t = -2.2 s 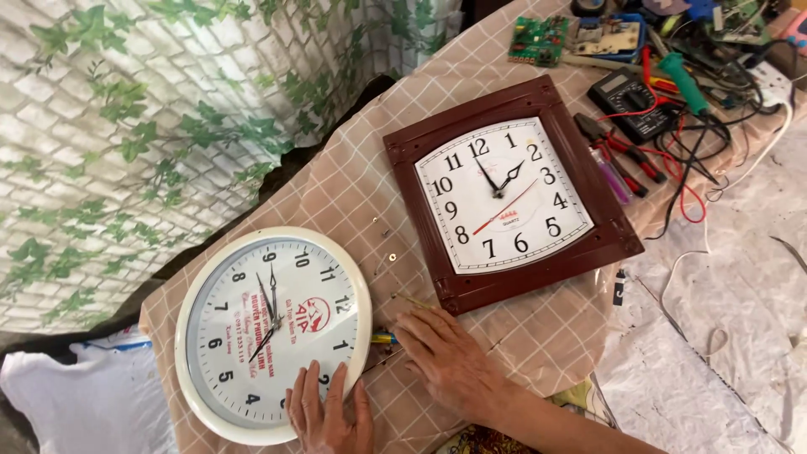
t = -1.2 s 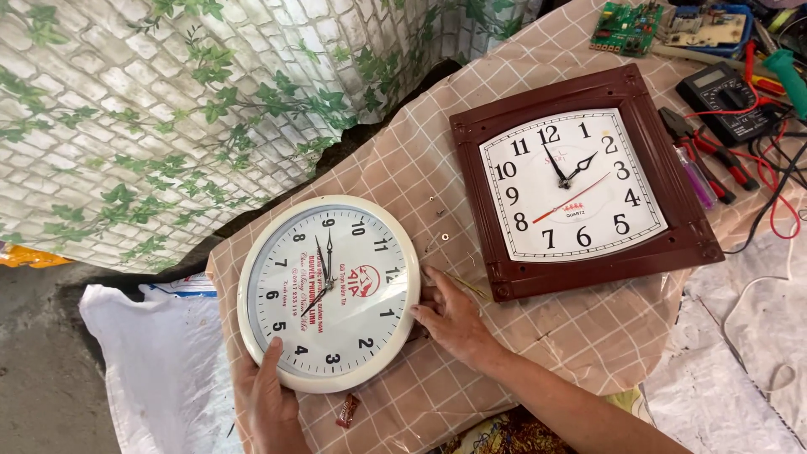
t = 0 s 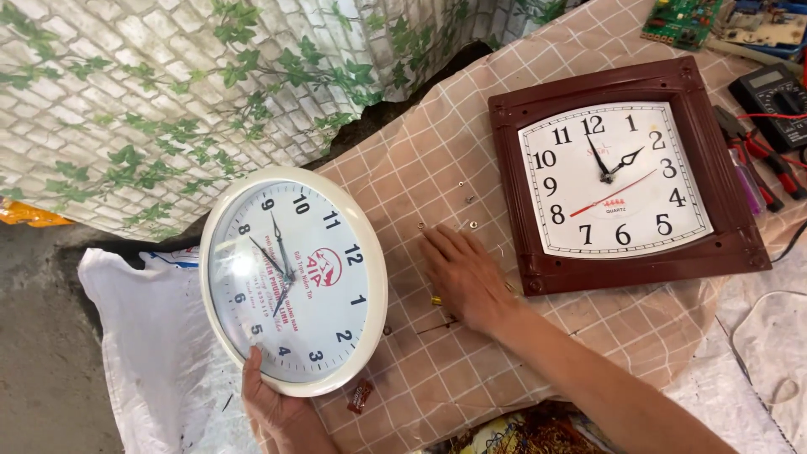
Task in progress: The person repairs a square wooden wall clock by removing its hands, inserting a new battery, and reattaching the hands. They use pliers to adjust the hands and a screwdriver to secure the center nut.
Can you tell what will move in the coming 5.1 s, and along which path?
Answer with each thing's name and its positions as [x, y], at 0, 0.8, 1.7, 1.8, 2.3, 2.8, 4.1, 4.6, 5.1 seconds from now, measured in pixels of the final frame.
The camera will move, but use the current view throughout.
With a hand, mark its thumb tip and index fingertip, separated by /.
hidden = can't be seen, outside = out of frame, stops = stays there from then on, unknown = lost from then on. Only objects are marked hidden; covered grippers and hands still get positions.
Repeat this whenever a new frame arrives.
round white wall clock: [294, 280] [303, 275] [308, 278] [309, 276] [314, 277] [320, 280] stops
yellow and blue battery: [438, 300] [438, 300] [438, 300] [440, 297] hidden hidden [474, 251] [475, 255] [477, 260]
left hand: [256, 349]/[249, 331] [261, 344]/[252, 330] [264, 343]/[250, 329] [266, 342]/[252, 329] [268, 340]/[253, 328] [273, 337]/[250, 320] [277, 336]/[250, 314] [276, 336]/[251, 315] [281, 333]/[260, 324]
right hand: [426, 271]/[416, 241] [409, 335]/[390, 330] [476, 255]/[453, 241] [435, 300]/[435, 281] [482, 275]/[456, 255] [472, 254]/[460, 237] [485, 243]/[473, 241] [483, 271]/[445, 255] [473, 289]/[464, 284]

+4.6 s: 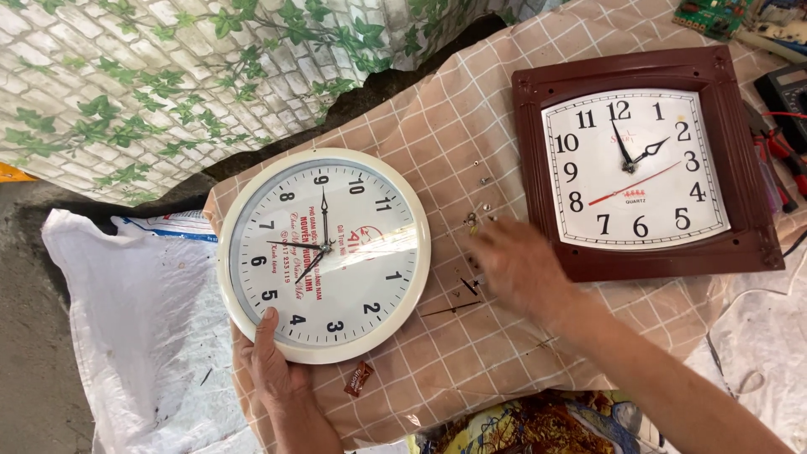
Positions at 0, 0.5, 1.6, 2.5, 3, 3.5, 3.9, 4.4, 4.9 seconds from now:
left hand: [273, 312]/[244, 288] [279, 309]/[255, 299] [317, 296]/[287, 279] [496, 222]/[497, 221] [512, 227]/[512, 216] [517, 242]/[517, 236] [497, 238]/[502, 239] [478, 234]/[479, 231] [509, 231]/[510, 227]
right hand: [494, 255]/[456, 236] [482, 272]/[473, 267] [553, 330]/[543, 316] [586, 330]/[579, 318] [588, 328]/[580, 320] [584, 313]/[585, 300] [530, 245]/[529, 235] [504, 233]/[500, 233] [549, 265]/[538, 265]

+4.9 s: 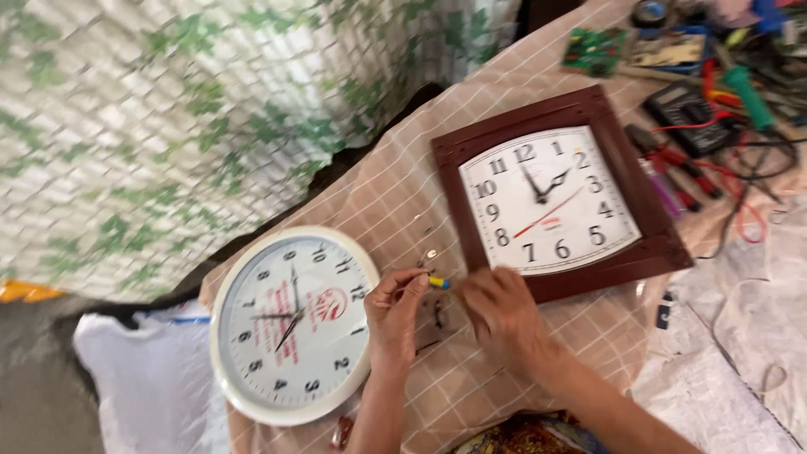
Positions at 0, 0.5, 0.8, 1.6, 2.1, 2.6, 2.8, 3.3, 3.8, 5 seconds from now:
red second hand: [547, 213] [547, 213] [547, 213] [547, 213] [547, 213] [547, 213] [538, 227] [540, 218] [541, 209] [540, 200]
left hand: [427, 274]/[428, 271] [541, 197]/[543, 198] [543, 194]/[545, 193] [545, 211]/[549, 207] [539, 243]/[540, 242] [465, 291]/[467, 287] [464, 299]/[466, 294] [462, 296]/[464, 283] [538, 215]/[530, 212] [532, 195]/[528, 202]
right hand: [464, 298]/[458, 299] [503, 339]/[498, 331] [511, 337]/[504, 331] [557, 304]/[549, 290] [570, 253]/[562, 244] [549, 237]/[543, 220] [545, 225]/[548, 223] [556, 218]/[558, 214] [556, 213]/[556, 208] [557, 194]/[552, 192]

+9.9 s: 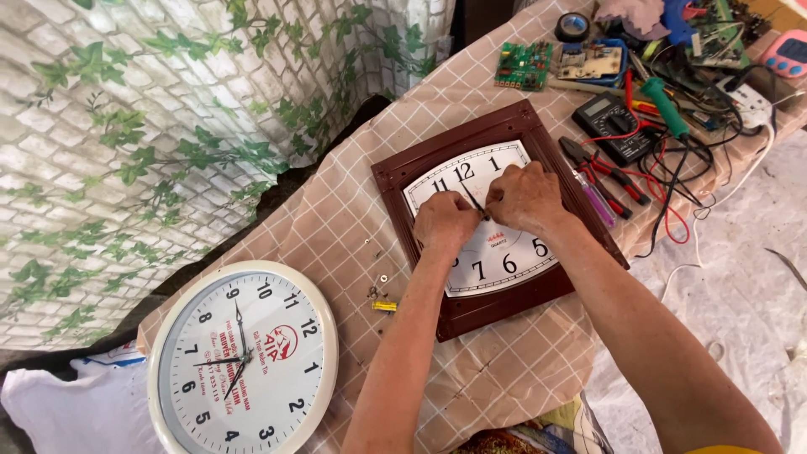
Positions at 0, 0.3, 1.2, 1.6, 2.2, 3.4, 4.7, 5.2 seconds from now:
left hand: [468, 219]/[475, 216] [467, 221]/[476, 217] [472, 219]/[475, 218] [473, 220]/[477, 220] [473, 221]/[476, 219] [468, 220]/[475, 219] [469, 216]/[473, 217] [422, 235]/[426, 222]
right hand: [495, 204]/[493, 203] [495, 207]/[492, 205] [490, 209]/[491, 204] [492, 207]/[490, 201] [492, 208]/[490, 203] [495, 206]/[491, 204] [512, 217]/[509, 216] [535, 318]/[537, 314]

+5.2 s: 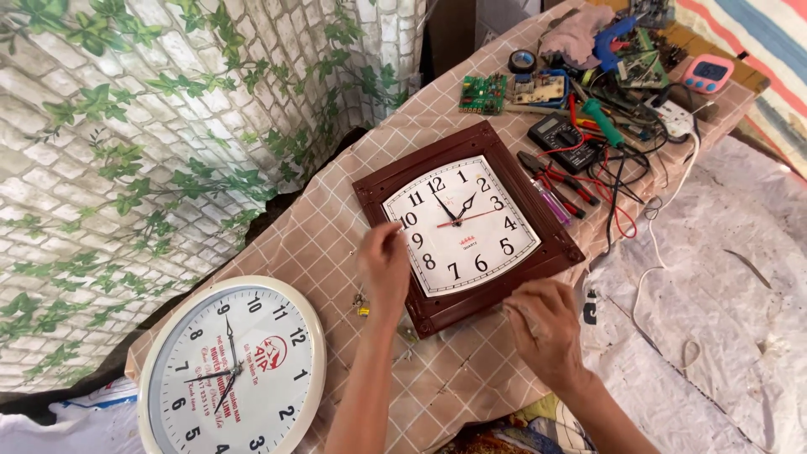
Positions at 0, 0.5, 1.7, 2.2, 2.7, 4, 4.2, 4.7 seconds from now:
yellow and blue battery: [363, 310] [363, 310] [373, 311] [382, 309] [370, 300] [369, 307] stops
left hand: [401, 237]/[404, 225] [358, 299]/[356, 288] [357, 306]/[360, 289] [391, 298]/[383, 291] [387, 302]/[386, 299] [390, 307]/[395, 306] [427, 314]/[429, 312] [471, 283]/[472, 286]
right hand: [506, 305]/[508, 301] [500, 343]/[501, 337] [464, 340]/[462, 334] [476, 254]/[474, 247] [464, 276]/[462, 268] [424, 327]/[422, 318] [422, 334]/[424, 311] [484, 286]/[479, 277]

